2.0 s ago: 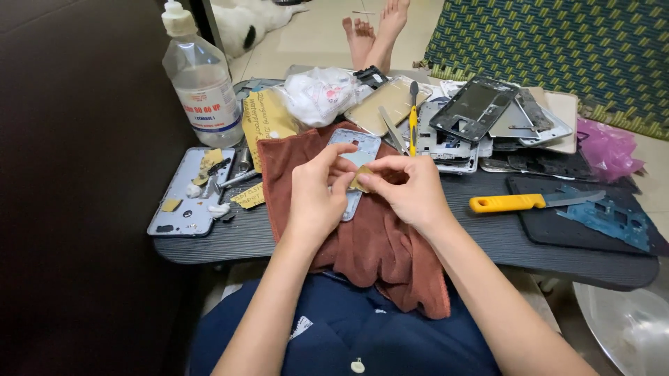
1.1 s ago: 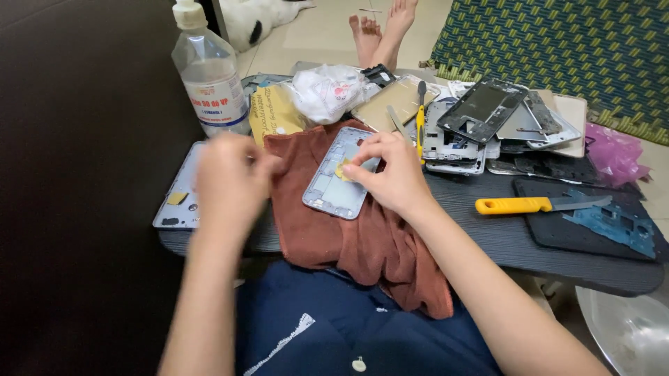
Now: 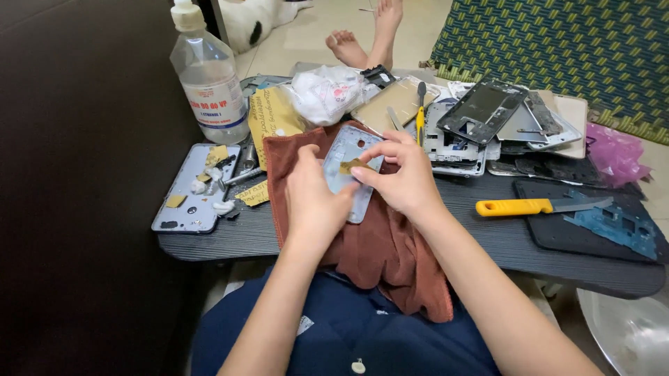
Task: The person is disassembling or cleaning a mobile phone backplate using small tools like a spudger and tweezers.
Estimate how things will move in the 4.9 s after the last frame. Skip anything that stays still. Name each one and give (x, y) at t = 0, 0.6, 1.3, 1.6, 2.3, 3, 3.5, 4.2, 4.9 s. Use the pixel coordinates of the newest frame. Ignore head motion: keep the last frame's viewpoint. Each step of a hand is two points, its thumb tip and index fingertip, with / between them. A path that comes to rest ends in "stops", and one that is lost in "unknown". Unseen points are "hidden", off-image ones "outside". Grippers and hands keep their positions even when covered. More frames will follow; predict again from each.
light blue phone backplate, inner side: (349, 173) (351, 172) (351, 187) stops
small folded yellow sandpaper piece: (352, 167) (354, 179) (362, 174) (358, 176) (361, 180) (360, 183) (375, 181) (375, 177) (378, 176)
left hand: (355, 189)/(318, 150) (340, 168)/(335, 164) (334, 166)/(338, 176) stops
right hand: (356, 171)/(358, 159) (359, 184)/(365, 169) (362, 180)/(370, 173) (356, 183)/(365, 177) (357, 180)/(365, 174) (355, 182)/(364, 179) (372, 178)/(382, 178) (371, 174)/(385, 179) (379, 173)/(390, 179)

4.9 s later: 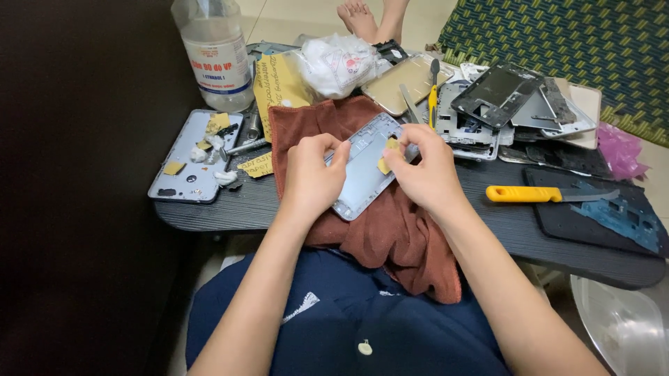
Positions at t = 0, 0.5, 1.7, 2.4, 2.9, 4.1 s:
right hand: (391, 153)/(401, 159) (378, 155)/(388, 157) (385, 155)/(395, 161) (381, 158)/(390, 152) (379, 161)/(387, 157) (388, 161)/(395, 163)

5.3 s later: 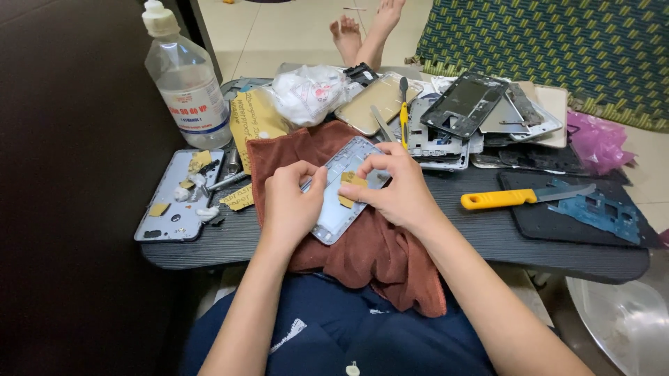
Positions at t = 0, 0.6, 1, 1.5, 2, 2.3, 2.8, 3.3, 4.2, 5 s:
small folded yellow sandpaper piece: (351, 187) (358, 180) (354, 189) (360, 183) (361, 180) (363, 177) (357, 188) (367, 179) stops
right hand: (356, 177)/(370, 178) (347, 179)/(366, 179) (345, 190)/(361, 182) (352, 182)/(364, 181) (354, 180)/(369, 179) (359, 177)/(374, 177) (348, 185)/(363, 185) (359, 177)/(374, 182) stops

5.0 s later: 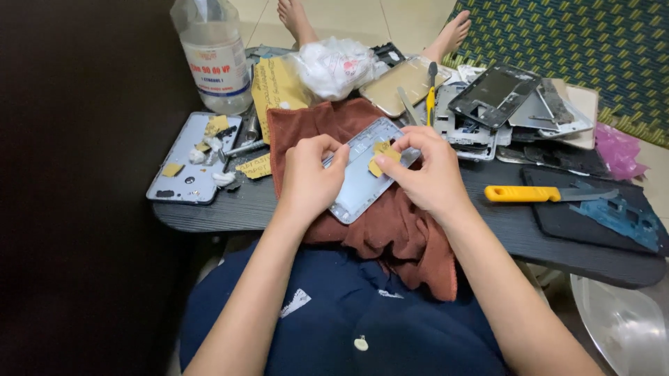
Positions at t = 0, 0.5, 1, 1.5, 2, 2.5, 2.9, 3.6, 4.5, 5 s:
small folded yellow sandpaper piece: (384, 158) (377, 163) (371, 155) (379, 159) (377, 166) (373, 165) (375, 162) (378, 146) (360, 146) (369, 146)
left hand: (343, 150)/(347, 158) (345, 151)/(347, 159) (339, 150)/(344, 159) (342, 151)/(346, 162) (343, 151)/(346, 160) (342, 152)/(346, 162) (346, 143)/(348, 146) (373, 145)/(377, 136) (356, 136)/(348, 137) (368, 145)/(360, 146)
right hand: (380, 158)/(391, 156) (372, 165)/(387, 159) (364, 152)/(382, 148) (376, 164)/(381, 159) (369, 155)/(373, 155) (367, 165)/(370, 146) (367, 159)/(372, 143) (393, 148)/(396, 140) (386, 162)/(392, 150) (387, 162)/(390, 149)

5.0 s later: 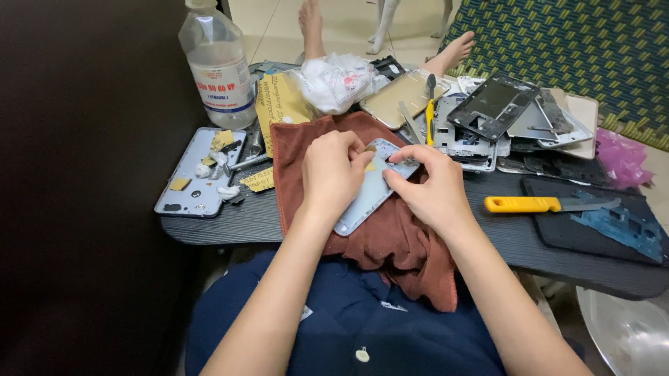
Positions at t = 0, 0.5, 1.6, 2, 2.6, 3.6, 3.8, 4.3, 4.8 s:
light blue phone backplate, inner side: (366, 186) (373, 165) (358, 159) stops
small folded yellow sandpaper piece: (369, 159) (367, 128) hidden hidden (369, 123) (372, 118) (377, 117) (388, 117) (377, 113)
left hand: (368, 158)/(361, 158) (366, 119)/(356, 121) (370, 128)/(361, 128) (374, 131)/(364, 129) (374, 128)/(361, 129) (375, 118)/(363, 119) (379, 118)/(368, 120) (390, 118)/(381, 122) (378, 118)/(367, 119)
right hand: (387, 174)/(390, 162) (400, 136)/(403, 122) (368, 163)/(367, 140) (368, 163)/(370, 142) (366, 162)/(367, 142) (366, 164)/(367, 144) (366, 163)/(367, 145) (370, 162)/(376, 144) (371, 164)/(373, 146)

